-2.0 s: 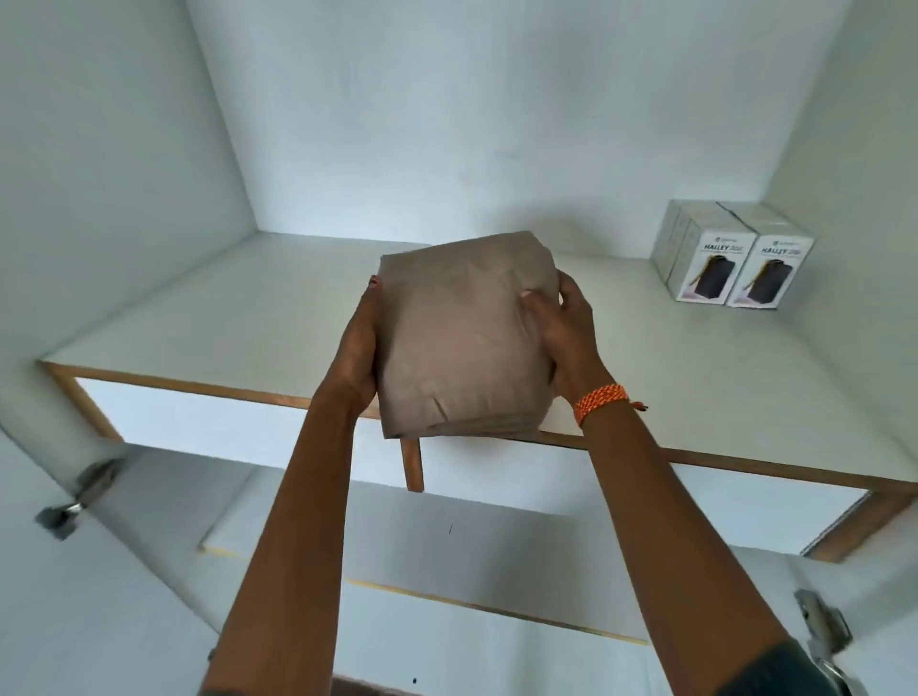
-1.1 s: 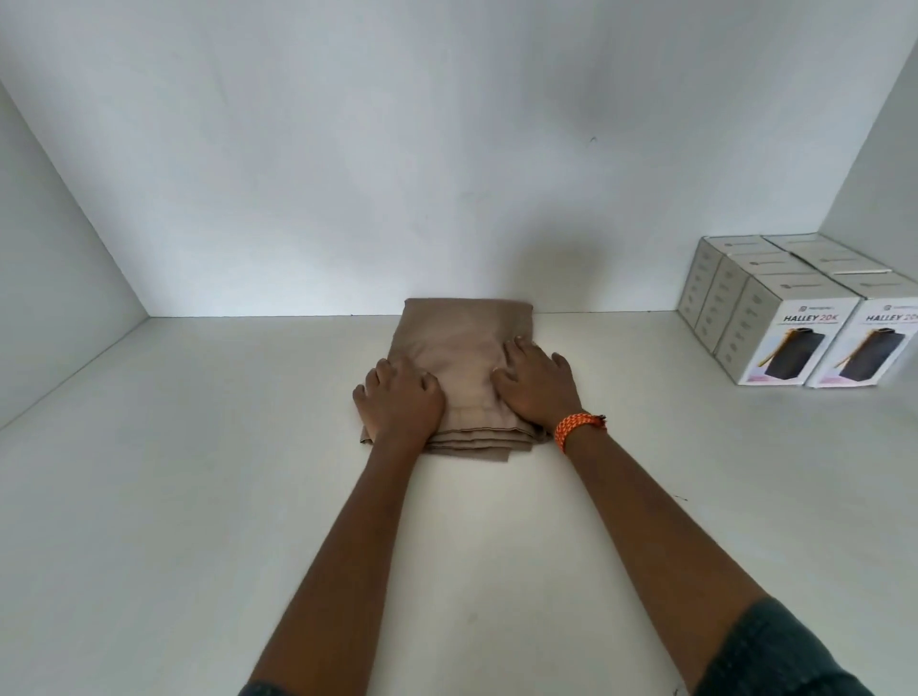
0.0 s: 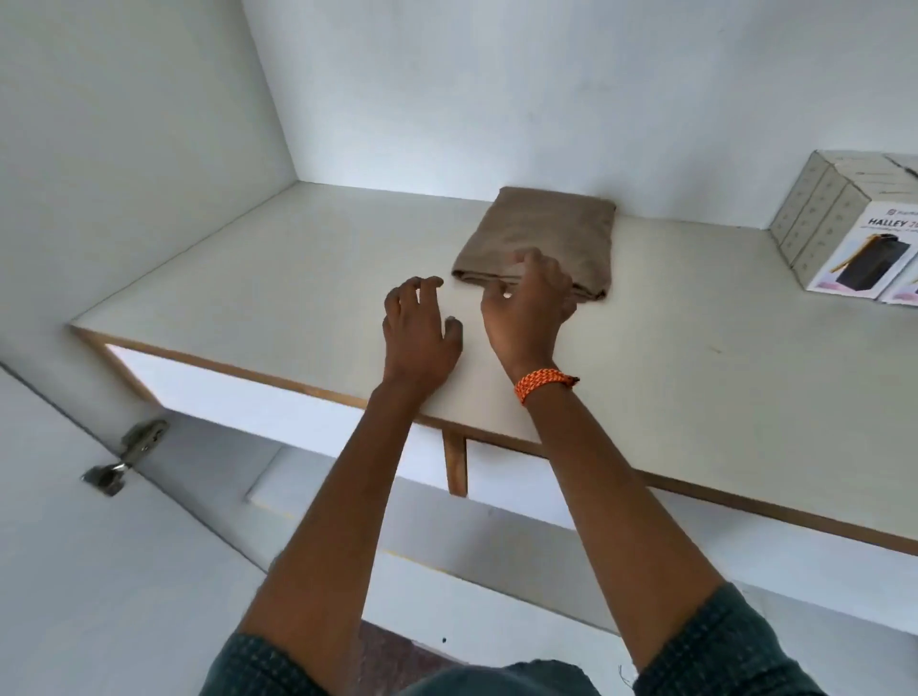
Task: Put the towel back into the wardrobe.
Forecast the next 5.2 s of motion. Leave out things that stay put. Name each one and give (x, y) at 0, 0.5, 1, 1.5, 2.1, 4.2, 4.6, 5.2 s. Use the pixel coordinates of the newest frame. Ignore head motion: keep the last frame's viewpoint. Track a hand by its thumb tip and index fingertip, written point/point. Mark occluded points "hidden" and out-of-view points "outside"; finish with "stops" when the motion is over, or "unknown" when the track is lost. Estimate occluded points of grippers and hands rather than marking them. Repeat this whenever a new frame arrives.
left hand: (448, 318)/(435, 282) outside unknown
right hand: (499, 285)/(510, 264) outside/(159, 679) outside unknown

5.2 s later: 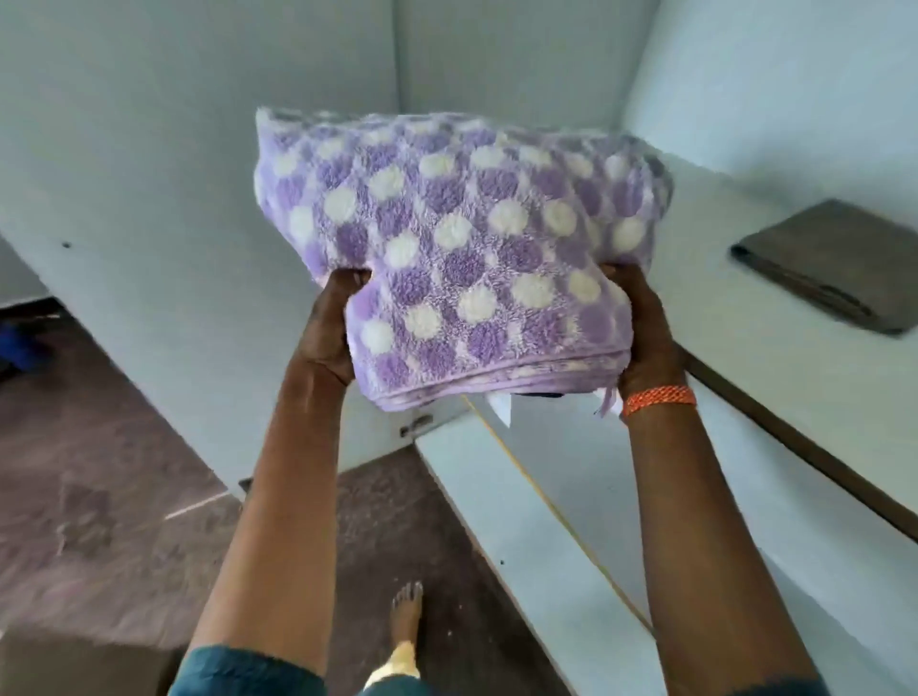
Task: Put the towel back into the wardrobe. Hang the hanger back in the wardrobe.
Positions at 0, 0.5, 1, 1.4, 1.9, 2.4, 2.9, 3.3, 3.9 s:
stack of purple dotted and grey towels: (466, 251) (606, 2) (631, 137) (637, 145) (648, 138) (645, 126) (642, 117) (668, 150) (668, 150)
left hand: (365, 251)/(416, 245) outside (570, 113)/(537, 127) (575, 112)/(541, 125) (539, 109)/(547, 120) (574, 140)/(559, 134) (576, 161)/(562, 147) (468, 266)/(469, 254) outside
right hand: (593, 271)/(551, 261) (727, 8)/(678, 18) (674, 147)/(687, 182) (733, 136)/(773, 197) (725, 152)/(751, 187) (732, 158)/(735, 183) (658, 199)/(674, 207) (541, 255)/(542, 247) outside

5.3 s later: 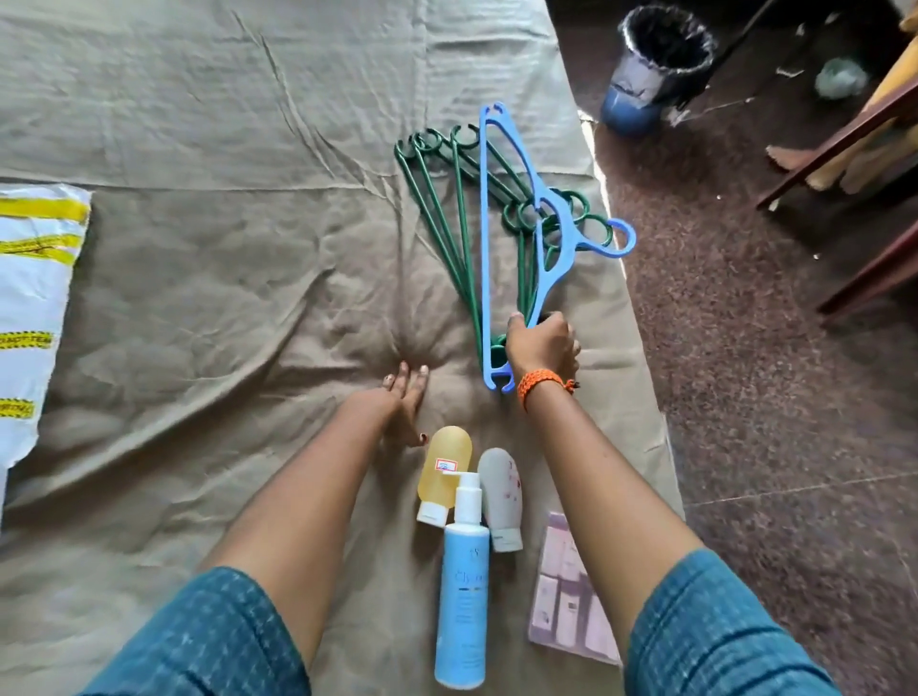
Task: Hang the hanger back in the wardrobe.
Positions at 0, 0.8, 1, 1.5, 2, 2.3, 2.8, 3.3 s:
bunch of blue and green hangers: (502, 237) (421, 386) (373, 489) outside hidden hidden hidden hidden
left hand: (418, 436)/(419, 367) (375, 395)/(414, 403) (356, 490)/(394, 493) outside unknown
right hand: (522, 315)/(536, 324) (461, 462)/(458, 464) (463, 548)/(458, 545) outside unknown

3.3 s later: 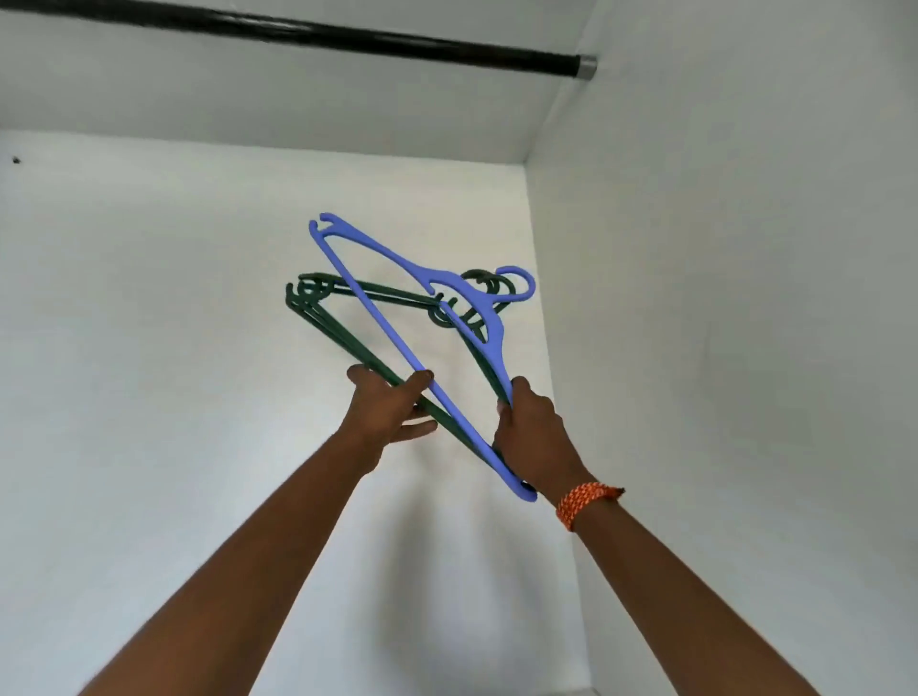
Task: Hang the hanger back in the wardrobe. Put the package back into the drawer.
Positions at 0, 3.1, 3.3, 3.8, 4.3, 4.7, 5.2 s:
bunch of blue and green hangers: (423, 337) (569, 130) (568, 124) (594, 103) (554, 225) hidden hidden
left hand: (432, 377)/(397, 367) (533, 196)/(543, 131) (552, 179)/(565, 109) (551, 178)/(551, 118) (461, 544)/(463, 474) outside outside
right hand: (502, 404)/(509, 410) (612, 65)/(623, 69) (631, 58)/(627, 56) (602, 145)/(604, 115) (504, 495)/(503, 455) outside outside

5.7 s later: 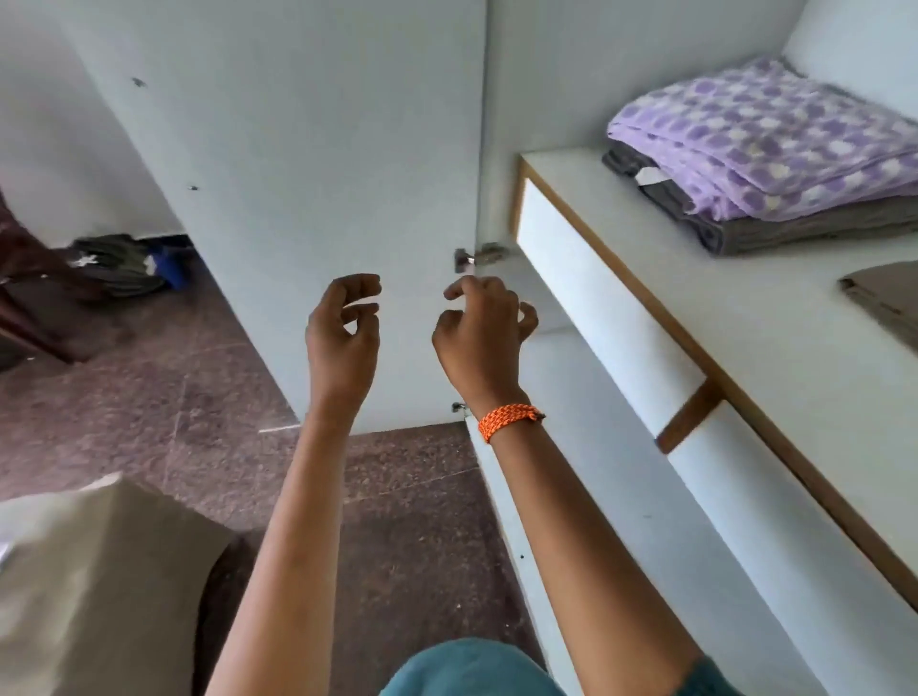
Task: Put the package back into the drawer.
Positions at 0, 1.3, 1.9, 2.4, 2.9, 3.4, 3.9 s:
white and yellow blinkit package: hidden hidden outside outside outside outside (246, 369)
left hand: (334, 325)/(348, 291) outside outside unknown
right hand: (438, 320)/(426, 296) outside outside outside outside outside (357, 336)/(394, 321)

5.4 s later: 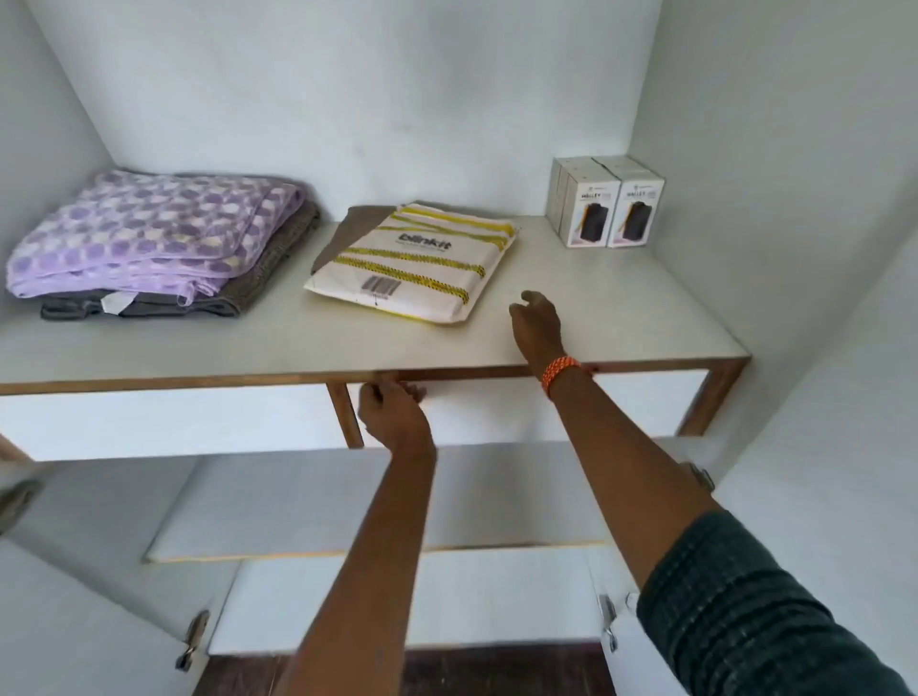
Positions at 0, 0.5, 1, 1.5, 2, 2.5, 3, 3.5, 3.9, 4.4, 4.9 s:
white and yellow blinkit package: (416, 260) (416, 260) (416, 260) (416, 260) (416, 260) (416, 260) (424, 267) (420, 264) (421, 274) (583, 534) (601, 588)
white drawer with wooden trim: (524, 409) (525, 413) (548, 473) (574, 587) outside (531, 519) stops
left hand: (398, 396)/(406, 386) (452, 429)/(467, 419) (392, 499)/(379, 501) (467, 603)/(449, 620) outside (400, 390)/(398, 372) (337, 273)/(328, 294) (379, 283)/(351, 274) (367, 355)/(334, 324) outside/(434, 634) (496, 668)/(497, 641)
right hand: (517, 309)/(522, 297) (521, 337)/(506, 336) (494, 371)/(500, 341) (516, 597)/(524, 608) outside (488, 376)/(476, 371) (472, 272)/(474, 275) (464, 290)/(479, 255) (497, 339)/(540, 261) (676, 572)/(663, 519) (678, 608)/(661, 579)

